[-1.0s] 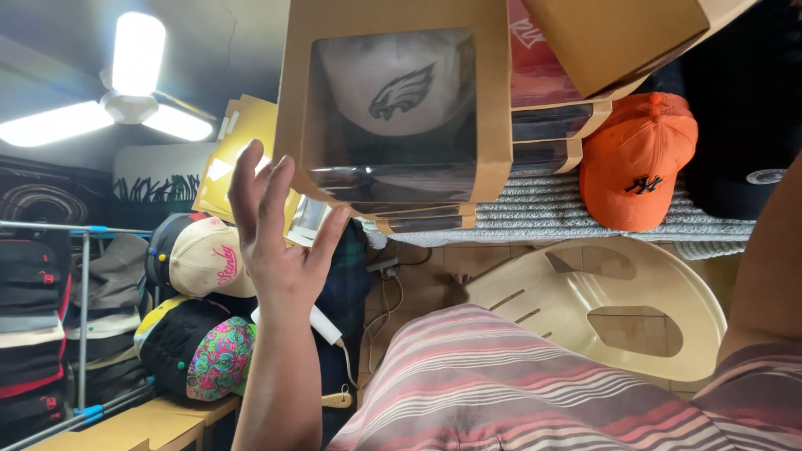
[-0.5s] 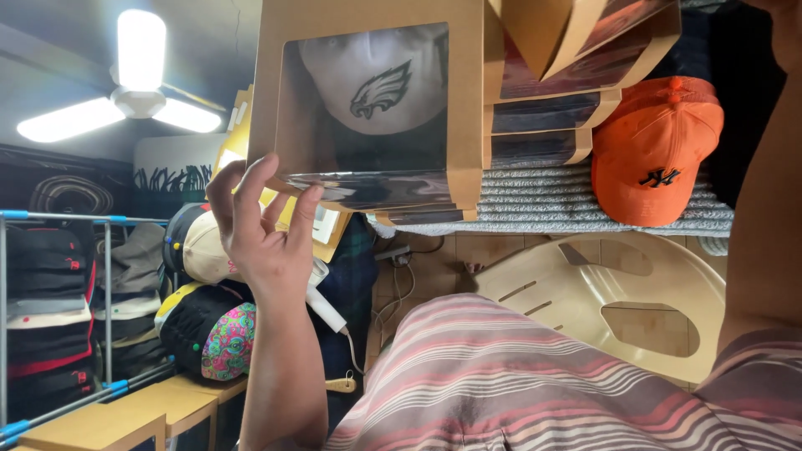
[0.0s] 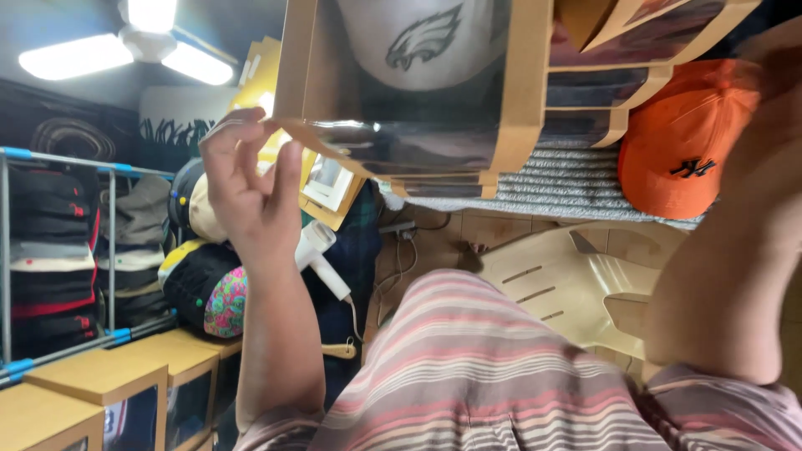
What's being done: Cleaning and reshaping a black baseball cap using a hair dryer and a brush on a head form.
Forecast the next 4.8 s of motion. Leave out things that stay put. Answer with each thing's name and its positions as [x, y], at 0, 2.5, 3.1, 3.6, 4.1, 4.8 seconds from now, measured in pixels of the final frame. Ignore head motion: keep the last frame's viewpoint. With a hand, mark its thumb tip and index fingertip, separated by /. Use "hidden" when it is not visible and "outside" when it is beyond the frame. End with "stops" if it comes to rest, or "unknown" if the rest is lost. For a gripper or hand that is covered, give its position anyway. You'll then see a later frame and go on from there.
left hand: [288, 143]/[263, 130] outside outside unknown
right hand: [674, 150]/[681, 99] [554, 161]/[563, 118] [650, 156]/[687, 100] [475, 164]/[482, 148] [567, 155]/[607, 117] outside

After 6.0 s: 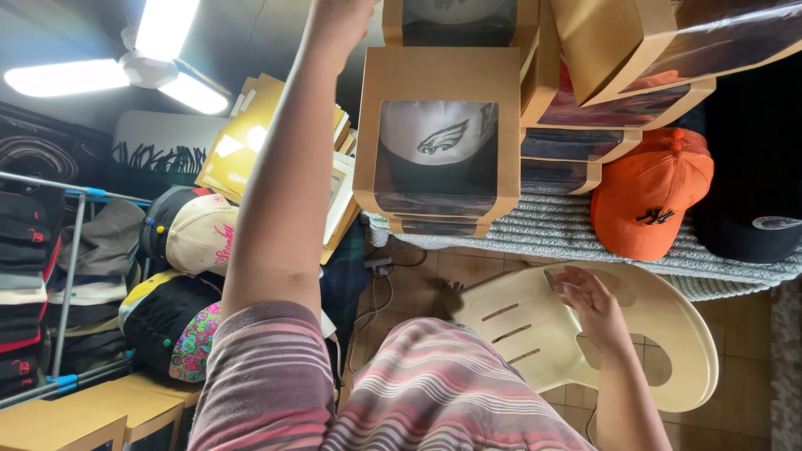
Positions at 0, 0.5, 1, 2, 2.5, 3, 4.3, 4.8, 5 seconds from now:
right hand: [568, 288]/[565, 272] [591, 281]/[584, 261] [778, 74]/[770, 65] [762, 61]/[756, 48] [764, 55]/[745, 42] [635, 202]/[620, 201] outside outside outside

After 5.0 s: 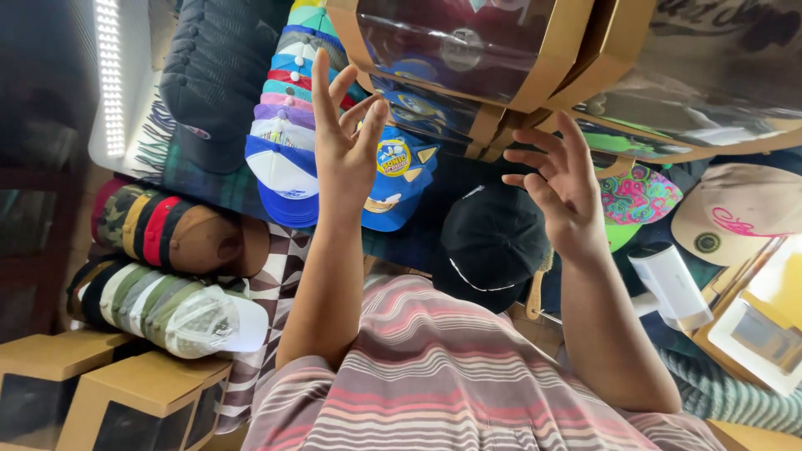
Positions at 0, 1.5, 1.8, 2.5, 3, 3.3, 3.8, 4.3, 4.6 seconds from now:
cardboard window box with maroon cap: [457, 44] [592, 176] outside outside outside outside outside outside hidden
left hand: [382, 106]/[323, 58] [390, 204]/[393, 179] outside outside outside outside outside [689, 373]/[696, 377] [526, 290]/[531, 288]
right hand: [535, 177]/[562, 117] [593, 415]/[635, 431] outside outside outside outside outside outside [564, 350]/[566, 333]

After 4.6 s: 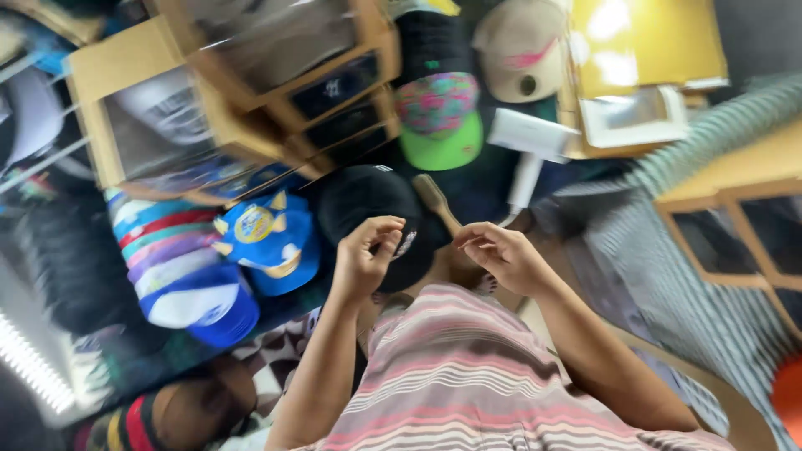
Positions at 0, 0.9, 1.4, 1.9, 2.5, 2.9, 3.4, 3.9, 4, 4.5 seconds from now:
black baseball cap with white lettering: [370, 210] [370, 210] [370, 210] [371, 219] [370, 220] [368, 223] [374, 226] [372, 226] [374, 224] [386, 220]
left hand: [398, 231]/[401, 227] [202, 225]/[147, 218] [230, 221]/[177, 207] [372, 220]/[351, 201] [368, 223]/[351, 203] [328, 207]/[327, 185] [350, 188]/[354, 166] [311, 211]/[319, 194] [315, 231]/[316, 212] [361, 263]/[352, 258]
right hand: [467, 248]/[459, 236] [354, 230]/[351, 209] [376, 226]/[366, 205] [409, 218]/[402, 184] [369, 201]/[357, 180] [379, 185]/[374, 170] [356, 173]/[358, 162] [396, 179]/[385, 166] [404, 181]/[391, 169] [412, 175]/[405, 172]

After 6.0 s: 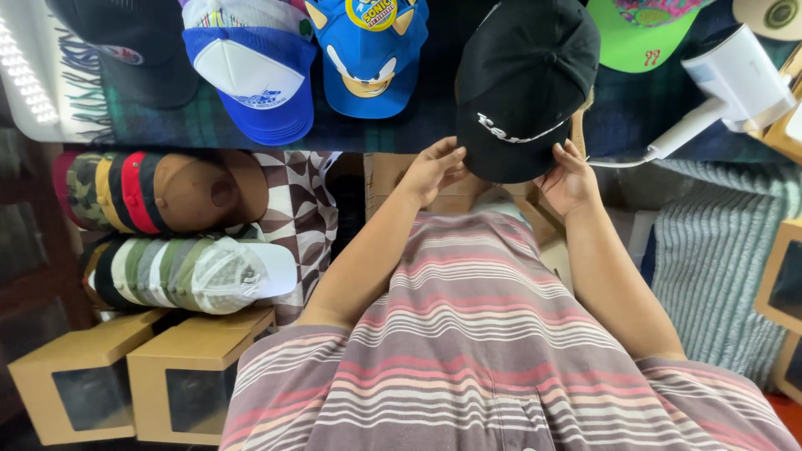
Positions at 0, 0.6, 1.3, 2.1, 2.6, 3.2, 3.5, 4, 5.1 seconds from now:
black baseball cap with white lettering: [524, 85] [540, 89] [486, 191] [518, 115] [511, 124] [516, 124] [522, 114] [520, 107] [715, 222]
left hand: [463, 150]/[466, 142] [473, 156]/[469, 142] [450, 222]/[446, 212] [471, 137]/[469, 130] [471, 129]/[467, 117] [462, 94]/[456, 84] [461, 73]/[457, 62] [454, 65]/[453, 61] [522, 169]/[546, 160]
right hand: [557, 145]/[557, 141] [562, 154]/[560, 133] [523, 227]/[520, 217] [553, 139]/[550, 137] [548, 143]/[547, 136] [583, 97]/[579, 80] [583, 83]/[575, 89] [582, 82]/[570, 90] outside

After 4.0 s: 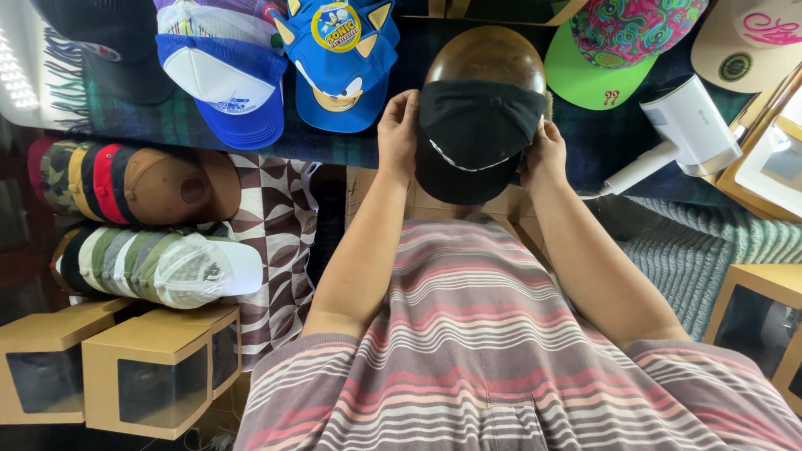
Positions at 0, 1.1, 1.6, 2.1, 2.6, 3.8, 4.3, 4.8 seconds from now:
black baseball cap with white lettering: [479, 138] [579, 280] [641, 327] [525, 167] [442, 152] [533, 177] [615, 137] [624, 130]
left hand: [414, 94]/[415, 90] [414, 215]/[437, 208] [451, 260]/[485, 254] [442, 162]/[468, 138] [377, 96]/[392, 63] [471, 155]/[475, 123] [526, 115]/[527, 77] [518, 105]/[518, 82]
right hand: [541, 120]/[529, 126] [743, 248]/[704, 236] outside/[787, 295] [646, 118]/[617, 116] [593, 135]/[522, 108] [634, 154]/[563, 111] [748, 123]/[674, 96] [751, 122]/[712, 105]

